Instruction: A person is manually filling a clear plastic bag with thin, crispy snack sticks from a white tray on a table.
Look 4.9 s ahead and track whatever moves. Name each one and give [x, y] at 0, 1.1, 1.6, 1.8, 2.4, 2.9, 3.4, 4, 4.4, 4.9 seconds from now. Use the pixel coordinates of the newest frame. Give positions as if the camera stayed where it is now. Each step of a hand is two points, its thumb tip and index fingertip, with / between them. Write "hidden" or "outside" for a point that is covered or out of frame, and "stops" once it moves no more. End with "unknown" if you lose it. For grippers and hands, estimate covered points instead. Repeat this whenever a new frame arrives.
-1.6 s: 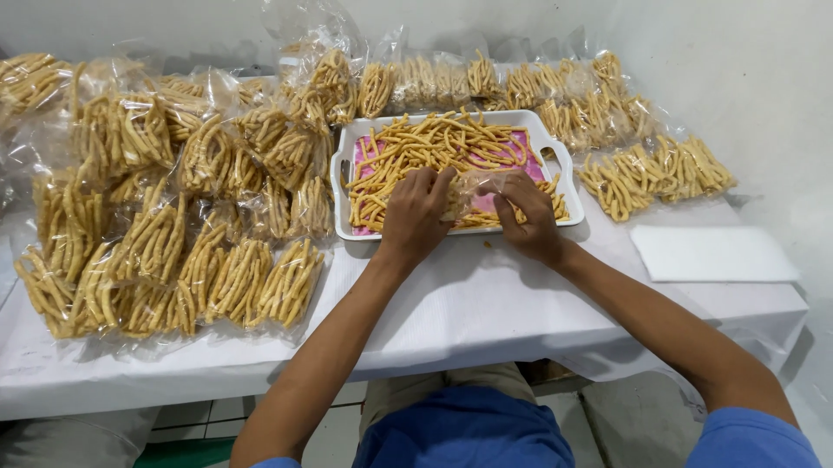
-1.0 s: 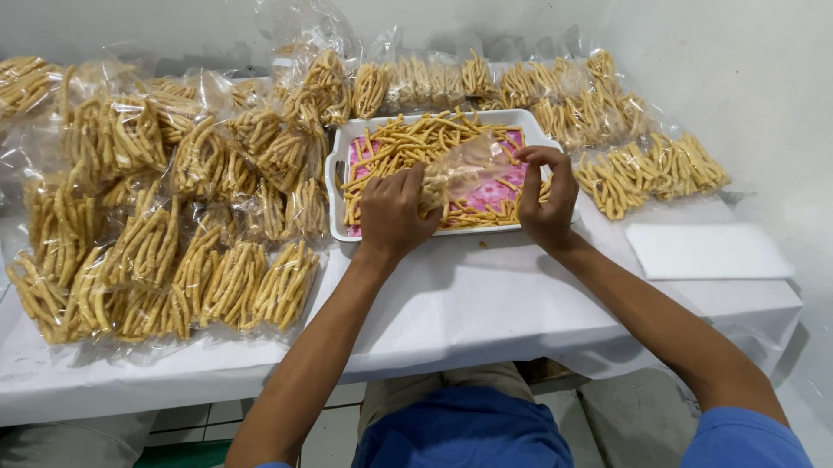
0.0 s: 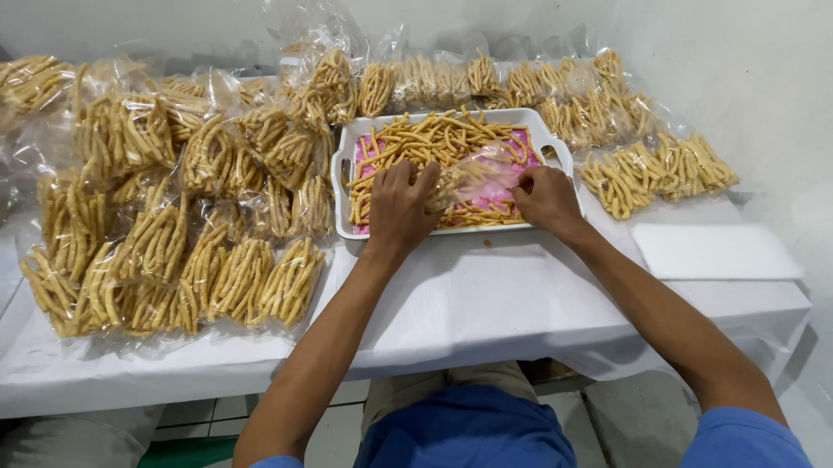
clear plastic bag partly filled with snack sticks: [466, 178] [460, 185] [461, 194] [458, 191] [461, 203] stops
thin yellow snack stick: [509, 190] [481, 166] [465, 186] hidden hidden hidden hidden hidden hidden hidden
left hand: [443, 199]/[435, 169] [453, 205]/[435, 171] [455, 212]/[444, 174] [449, 203]/[437, 171] [458, 217]/[453, 183] [458, 222]/[457, 189] [460, 226]/[457, 192] [459, 217]/[457, 188] stops
right hand: [514, 192]/[516, 188] [504, 175]/[510, 172] [483, 195]/[488, 188] [481, 196]/[479, 188] [476, 201]/[471, 199] [474, 199]/[477, 199] [463, 215]/[463, 213] [464, 210]/[463, 202] [464, 211]/[457, 208] [469, 210]/[467, 215]

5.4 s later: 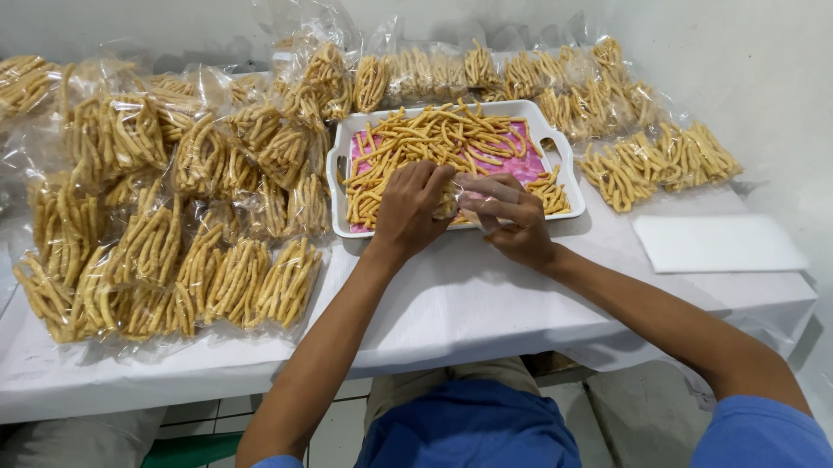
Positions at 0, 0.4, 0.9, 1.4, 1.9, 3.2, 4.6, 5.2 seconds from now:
clear plastic bag partly filled with snack sticks: [458, 198] [456, 197] [456, 198] [458, 187] [426, 151] [440, 154] [449, 177] [447, 182]
thin yellow snack stick: hidden hidden hidden hidden hidden [518, 136] [477, 164] [460, 167]
left hand: [455, 201]/[453, 174] [453, 207]/[449, 175] [453, 210]/[450, 175] [445, 202]/[440, 166] [410, 183]/[393, 146] [435, 183]/[405, 140] [427, 179]/[421, 153] [438, 200]/[418, 159]
right hand: [475, 203]/[458, 206] [474, 207]/[455, 207] [482, 203]/[453, 198] [488, 191]/[487, 198] [488, 181]/[480, 175] [551, 136]/[543, 131] [499, 172]/[510, 169] [492, 187]/[501, 186]

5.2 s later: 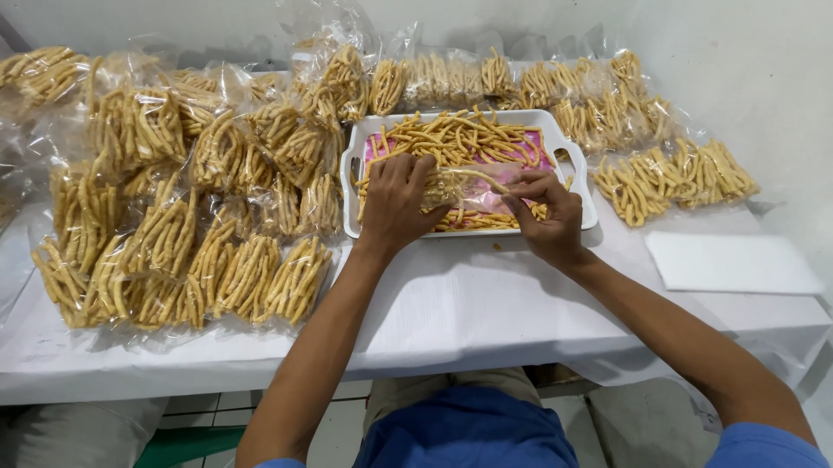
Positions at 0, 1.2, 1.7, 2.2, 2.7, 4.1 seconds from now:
clear plastic bag partly filled with snack sticks: [461, 189] [472, 204] [467, 185] [447, 151] [454, 167] [451, 181]
left hand: [450, 206]/[433, 164] [467, 227]/[465, 185] [446, 214]/[441, 167] [423, 187]/[416, 145] [434, 196]/[426, 155] [445, 194]/[423, 170]
right hand: [506, 195]/[515, 195] [484, 203]/[485, 201] [510, 194]/[501, 201] [504, 209]/[517, 193] [509, 214]/[475, 214] [510, 207]/[508, 194]

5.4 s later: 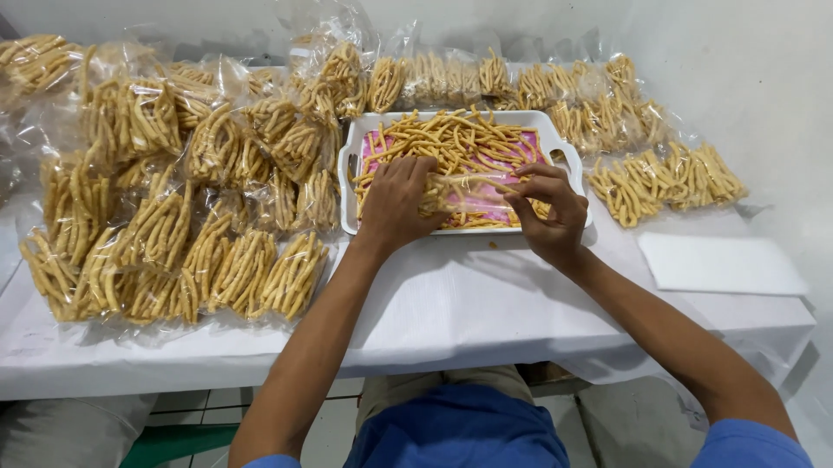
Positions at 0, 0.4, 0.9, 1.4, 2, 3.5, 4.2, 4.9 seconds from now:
clear plastic bag partly filled with snack sticks: [463, 194] [463, 200] [464, 198] [469, 212] [467, 178] [460, 169] [471, 179] [470, 192]
thin yellow snack stick: [485, 181] [470, 190] hidden hidden hidden hidden hidden hidden
thin yellow snack stick: hidden hidden hidden hidden hidden [522, 156] [496, 163] [473, 180]
left hand: [448, 217]/[436, 169] [447, 217]/[454, 175] [452, 216]/[451, 171] [457, 224]/[468, 185] [448, 201]/[438, 163] [435, 192]/[429, 161] [457, 200]/[442, 159] [456, 199]/[442, 162]
right hand: [507, 194]/[518, 192] [485, 205]/[489, 202] [488, 201]/[487, 201] [481, 211]/[483, 208] [527, 172]/[525, 170] [546, 150]/[542, 151] [520, 174]/[523, 170] [496, 193]/[495, 190]

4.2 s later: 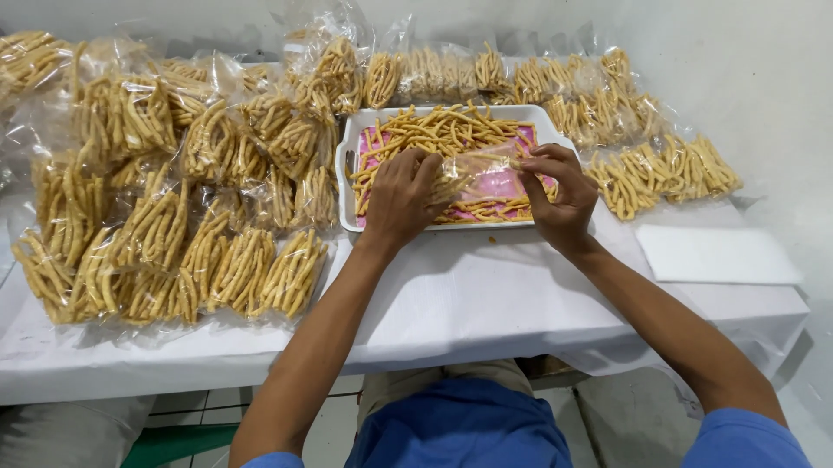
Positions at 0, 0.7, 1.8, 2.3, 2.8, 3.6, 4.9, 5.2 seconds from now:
clear plastic bag partly filled with snack sticks: [470, 175] [469, 188] [472, 192] [468, 191] [462, 191] [466, 189] stops
thin yellow snack stick: [495, 159] [472, 176] [475, 178] hidden hidden [470, 172] [480, 177] [484, 178]
left hand: [456, 196]/[441, 155] [455, 195]/[440, 158] [461, 207]/[451, 168] [454, 204]/[445, 149] [450, 192]/[432, 140] [456, 206]/[446, 162] [443, 205]/[446, 171] [451, 212]/[456, 165]
right hand: [520, 169]/[522, 165] [495, 189]/[494, 186] [505, 189]/[504, 183] [509, 193]/[497, 202] [500, 198]/[491, 203] [497, 188]/[501, 180] stops

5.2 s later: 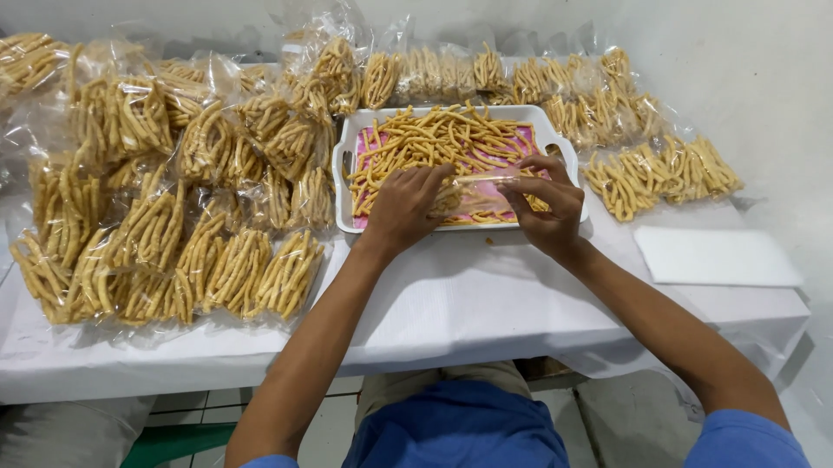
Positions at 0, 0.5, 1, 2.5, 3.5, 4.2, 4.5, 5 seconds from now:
left hand: [450, 213]/[455, 166] [458, 213]/[452, 158] [441, 191]/[446, 169] [454, 213]/[450, 171] [456, 213]/[452, 174] [452, 213]/[455, 175] [449, 208]/[445, 164] [437, 198]/[444, 170]
right hand: [500, 186]/[504, 184] [509, 189]/[509, 190] [498, 195]/[497, 202] [500, 181]/[495, 174] [501, 176]/[497, 166] [492, 186]/[488, 181] [513, 170]/[513, 165] [497, 195]/[488, 190]

